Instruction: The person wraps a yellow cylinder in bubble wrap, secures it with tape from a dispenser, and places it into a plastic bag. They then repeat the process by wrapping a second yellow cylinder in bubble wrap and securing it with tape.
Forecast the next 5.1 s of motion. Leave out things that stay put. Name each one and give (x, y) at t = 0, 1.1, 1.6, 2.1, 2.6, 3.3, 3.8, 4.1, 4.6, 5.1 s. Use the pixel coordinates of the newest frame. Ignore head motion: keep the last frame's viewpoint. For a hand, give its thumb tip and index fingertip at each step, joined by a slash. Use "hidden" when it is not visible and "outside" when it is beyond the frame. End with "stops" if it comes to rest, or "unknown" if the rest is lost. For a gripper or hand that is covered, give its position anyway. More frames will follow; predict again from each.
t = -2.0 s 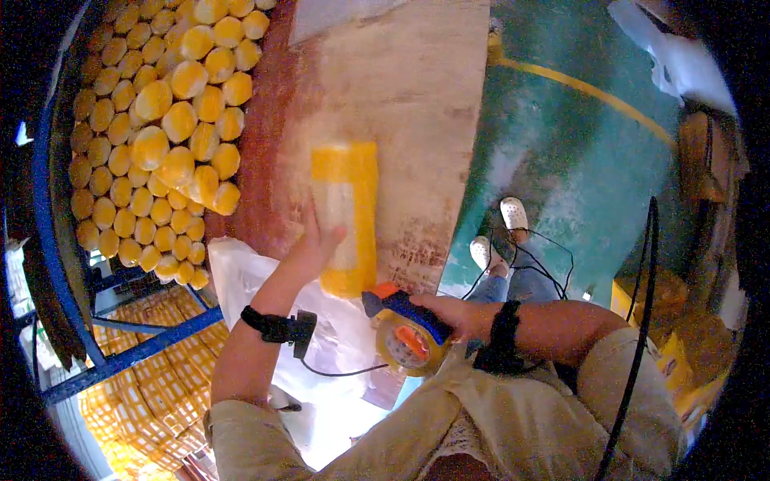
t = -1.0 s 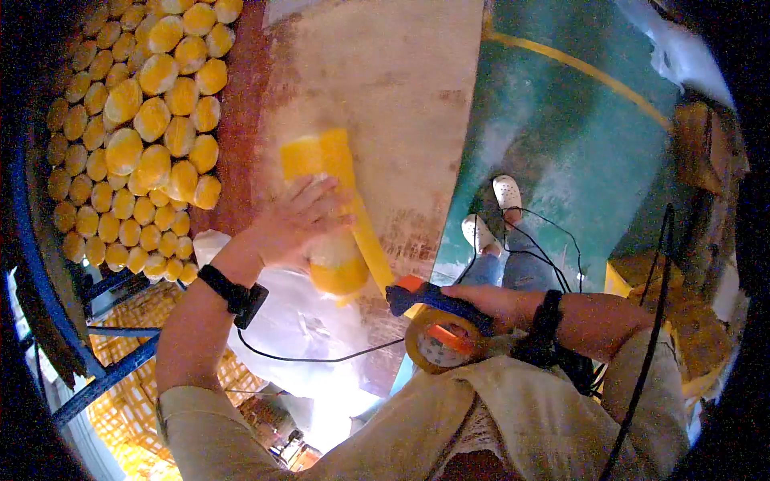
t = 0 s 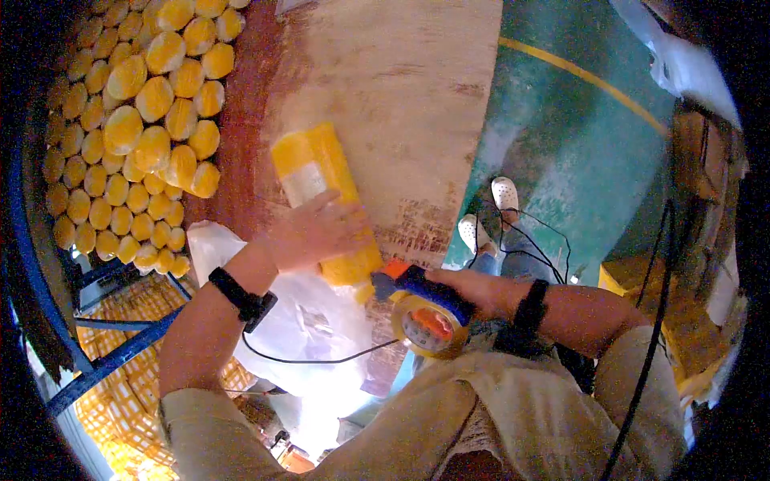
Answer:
yellow-taped wrapped cylinder: (325, 204) (306, 197) (300, 198) (306, 196) (319, 180) (320, 202) (331, 221) (333, 224) (333, 234) (305, 231)
orange and blue tape dispenser: (425, 309) (448, 249) (443, 259) (409, 274) (405, 241) (399, 286) (401, 302) (391, 292) (401, 284) (385, 241)
left hand: (329, 264)/(365, 236) (348, 228)/(335, 173) (358, 195)/(341, 172) (354, 215)/(343, 173) (338, 202)/(342, 155) (326, 155)/(315, 137) (324, 158)/(307, 144) (328, 160)/(311, 145) (317, 259)/(364, 230) (288, 251)/(303, 193)
right hand: (427, 273)/(412, 296) (456, 204)/(441, 232) (457, 212)/(439, 250) (417, 236)/(400, 259) (416, 203)/(391, 219) (413, 255)/(391, 271) (412, 271)/(394, 290) (396, 261)/(382, 279) (401, 250)/(390, 269) (376, 205)/(370, 226)

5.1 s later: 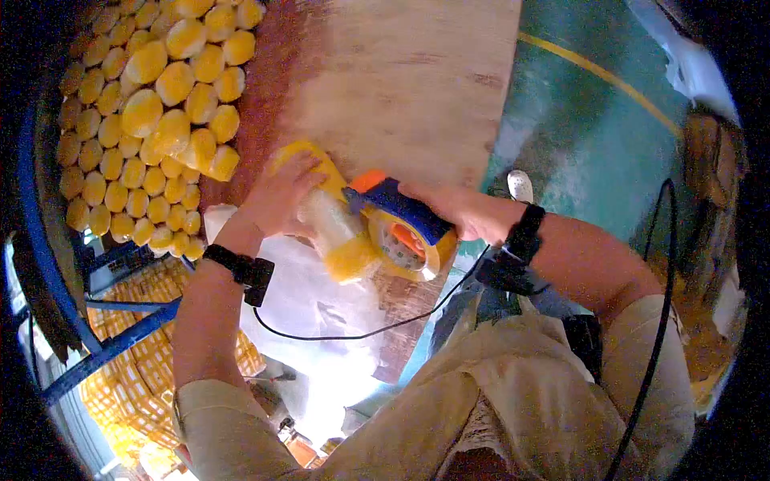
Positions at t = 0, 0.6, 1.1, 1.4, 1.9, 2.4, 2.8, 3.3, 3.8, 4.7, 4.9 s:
yellow-taped wrapped cylinder: (325, 213) (321, 214) (322, 217) (324, 214) (327, 215) (326, 217) (324, 219) (296, 218) (303, 226) (316, 251) (315, 248)
orange and blue tape dispenser: (403, 225) (436, 291) (419, 296) (423, 293) (436, 298) (441, 291) (456, 272) (442, 130) (383, 86) stops
left hand: (307, 232)/(324, 176) (305, 236)/(314, 184) (307, 240)/(312, 184) (331, 279)/(350, 240) (352, 285)/(375, 259) (352, 280)/(371, 261) (351, 282)/(370, 258) (376, 262)/(359, 225) (369, 267)/(334, 253) (344, 288)/(319, 281) (340, 294)/(323, 288)
right hand: (396, 189)/(389, 210) (436, 261)/(433, 288) (414, 274)/(412, 295) (417, 270)/(410, 289) (419, 272)/(427, 299) (417, 269)/(423, 286) (407, 257)/(426, 274) (423, 164)/(424, 119) (342, 122)/(330, 104) (309, 236)/(288, 230) (284, 212)/(286, 209)

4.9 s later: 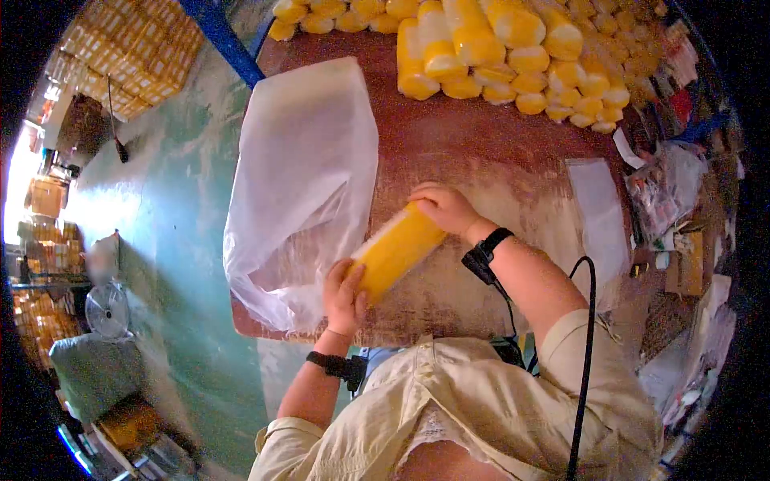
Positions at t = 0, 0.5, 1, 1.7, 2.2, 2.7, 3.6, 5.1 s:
yellow-taped wrapped cylinder: (395, 249) (404, 250) (400, 253) (392, 246) (379, 237) (407, 265) (550, 108) (533, 11)
left hand: (364, 289)/(358, 268) (339, 274)/(336, 253) (336, 254)/(343, 249) (400, 284)/(400, 248) (332, 251)/(322, 226) (333, 274)/(374, 257) (476, 262)/(455, 228) (437, 297)/(432, 271)
right hand: (415, 204)/(411, 197) (435, 182)/(419, 182) (439, 251)/(446, 214) (431, 277)/(407, 240) (437, 277)/(412, 233) (466, 320)/(428, 324) (659, 202)/(645, 167) (619, 242)/(623, 234)

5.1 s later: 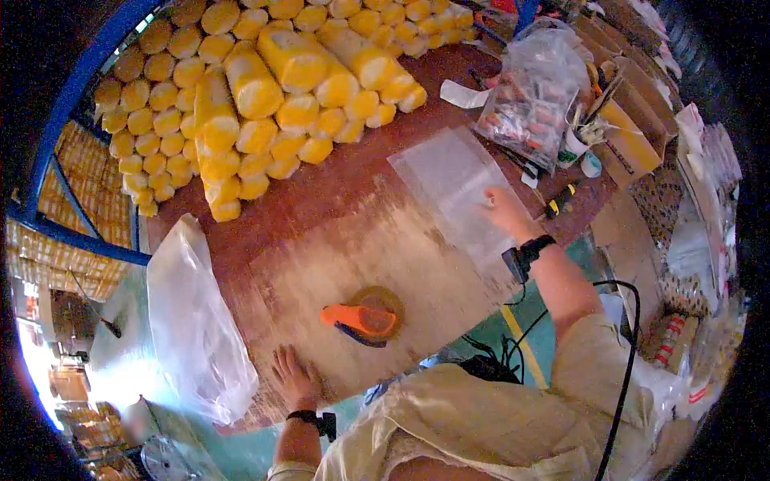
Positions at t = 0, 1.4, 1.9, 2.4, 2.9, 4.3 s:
large translucent plastic bag: (196, 322) (196, 322) (196, 322) (196, 322) (196, 322) (235, 336)
clear bubble wrap pouch: (460, 192) (485, 189) (362, 263) (267, 306) (241, 364) (246, 452)
left hand: (309, 365)/(289, 349) (349, 351)/(342, 328) (285, 352)/(300, 300) (236, 397)/(240, 355) (196, 389)/(202, 386) (215, 475)/(213, 472)
right hand: (482, 206)/(485, 194) (504, 163)/(494, 160) (328, 338)/(315, 312) (242, 397)/(240, 380) (235, 394)/(239, 387) (224, 389)/(235, 388)

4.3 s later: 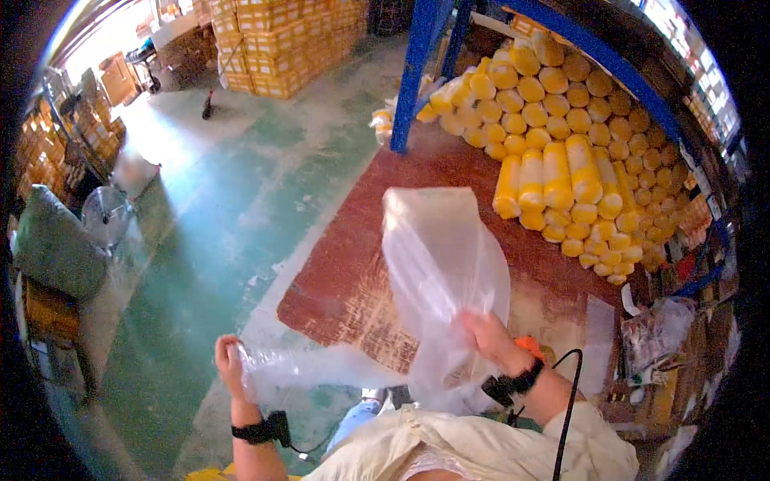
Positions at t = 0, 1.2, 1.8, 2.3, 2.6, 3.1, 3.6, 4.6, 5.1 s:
large translucent plastic bag: (445, 283) (451, 339) (413, 256) (468, 226) (474, 220) stops
clear bubble wrap pouch: (315, 368) (393, 371) (346, 302) (441, 270) (465, 347) (532, 385) (513, 355) (455, 359) (469, 329)
cream cylindrical bottle: (431, 207) (433, 322) (517, 359) (548, 387) (537, 405) (521, 439) (517, 419) (450, 380) (469, 324)
left hand: (234, 348)/(238, 344) (402, 342)/(401, 325) (344, 203)/(347, 196) (448, 225)/(433, 220) (515, 310)/(492, 312) (520, 427)/(514, 424) (499, 391)/(499, 375) (427, 388)/(450, 391) (455, 408)/(471, 396)
right hand: (461, 320)/(453, 326) (441, 352)/(440, 349) (538, 391)/(520, 380) (554, 435)/(542, 398) (566, 459)/(550, 399) (538, 470)/(533, 423) (542, 469)/(534, 415) (472, 411)/(465, 401) (510, 379)/(508, 379)

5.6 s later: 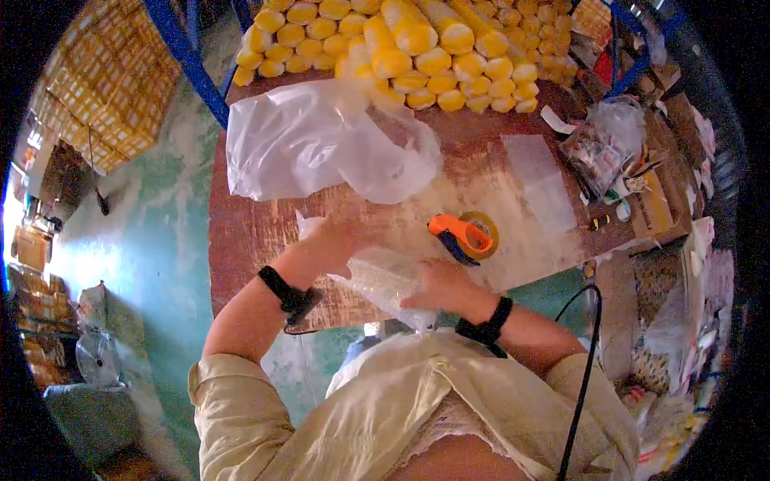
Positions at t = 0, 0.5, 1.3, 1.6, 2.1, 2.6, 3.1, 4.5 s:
clear bubble wrap pouch: (373, 272) (364, 268) (337, 270) (340, 284) (356, 272) (346, 273) (339, 265) (360, 253)
cream cylindrical bottle: (373, 272) (361, 270) (342, 271) (329, 285) (353, 274) (346, 274) (334, 268) (350, 257)
left hand: (354, 260)/(377, 234) (333, 243)/(339, 236) (273, 263)/(275, 256) (292, 290)/(288, 264) (316, 280)/(315, 274) (307, 272)/(310, 267) (300, 291)/(291, 272) (373, 272)/(384, 251)
right hand: (416, 288)/(418, 272) (423, 264)/(411, 237) (403, 254)/(404, 250) (326, 258)/(339, 249) (394, 248)/(397, 238) (385, 246)/(383, 243) (384, 256)/(385, 252) (476, 268)/(483, 248)

